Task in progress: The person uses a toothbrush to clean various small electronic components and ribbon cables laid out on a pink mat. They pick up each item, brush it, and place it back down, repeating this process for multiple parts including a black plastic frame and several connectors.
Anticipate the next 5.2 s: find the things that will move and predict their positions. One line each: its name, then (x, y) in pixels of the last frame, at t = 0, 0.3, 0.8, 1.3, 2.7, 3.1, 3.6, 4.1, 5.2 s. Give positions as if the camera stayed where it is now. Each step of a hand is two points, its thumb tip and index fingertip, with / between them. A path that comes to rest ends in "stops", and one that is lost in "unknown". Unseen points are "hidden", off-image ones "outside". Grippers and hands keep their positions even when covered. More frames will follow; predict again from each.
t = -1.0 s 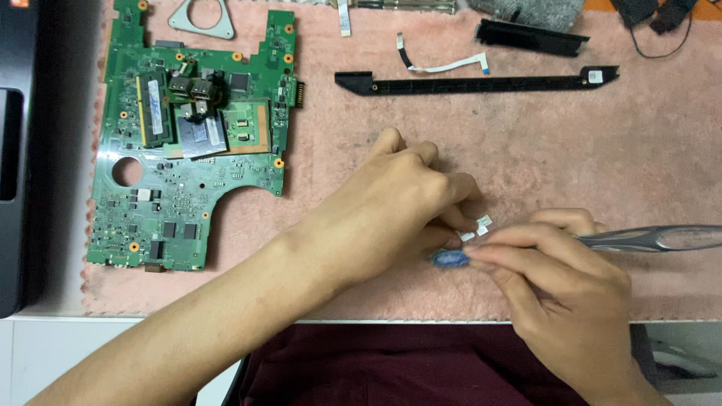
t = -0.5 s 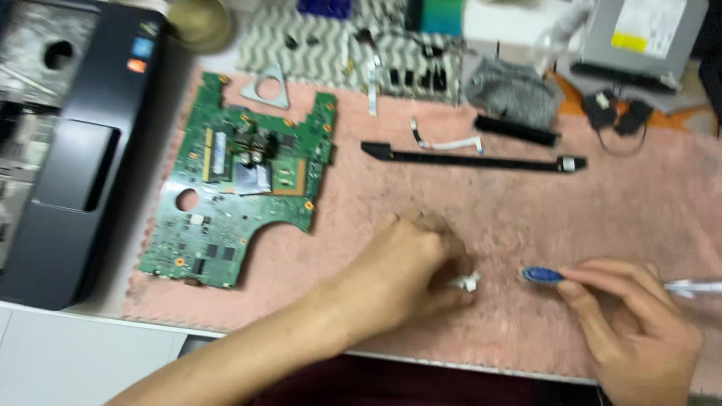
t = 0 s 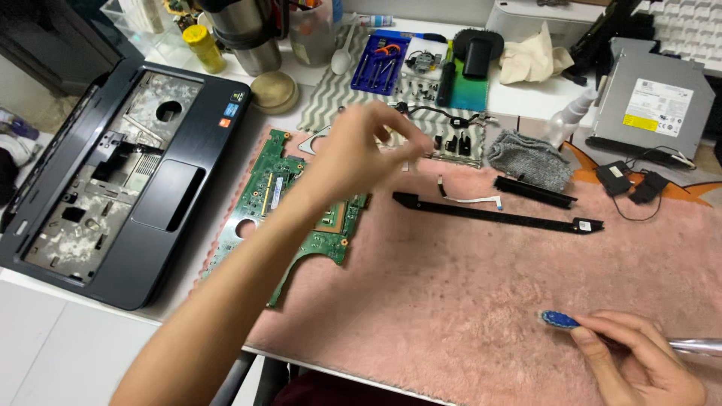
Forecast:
small white ribbon cable: (408, 149) (407, 130) (410, 136) stops
bent white ribbon cable with black end and blue tip: (466, 200) (466, 200) (466, 200) (467, 199) (381, 128) (393, 136) stops
short black plastic hinge cover: (534, 193) (534, 193) (534, 193) (534, 193) (534, 193) (534, 193) (536, 194) (523, 189) (478, 144)
left hand: (431, 146)/(430, 147) (410, 124)/(398, 134) (464, 194)/(446, 199) (432, 179)/(442, 186) (378, 128)/(372, 125) (468, 219)/(472, 208) (507, 182)/(508, 168) (512, 187)/(507, 199) (488, 199)/(479, 206)

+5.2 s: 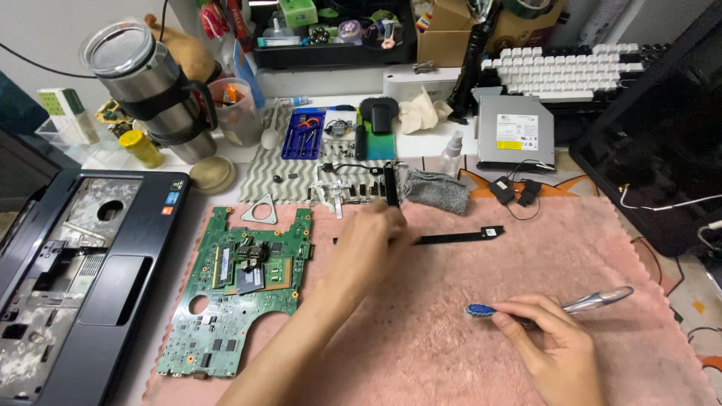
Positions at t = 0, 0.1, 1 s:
toothbrush with blue head and silver handle: (553, 309) (552, 309) (547, 354)
long black plastic frame strip: (422, 239) (418, 240) (395, 311)
left hand: (406, 230)/(402, 238) (403, 247)/(411, 234) (401, 292)/(428, 266)
right hand: (497, 318)/(492, 306) (498, 316)/(491, 308) (462, 368)/(457, 351)

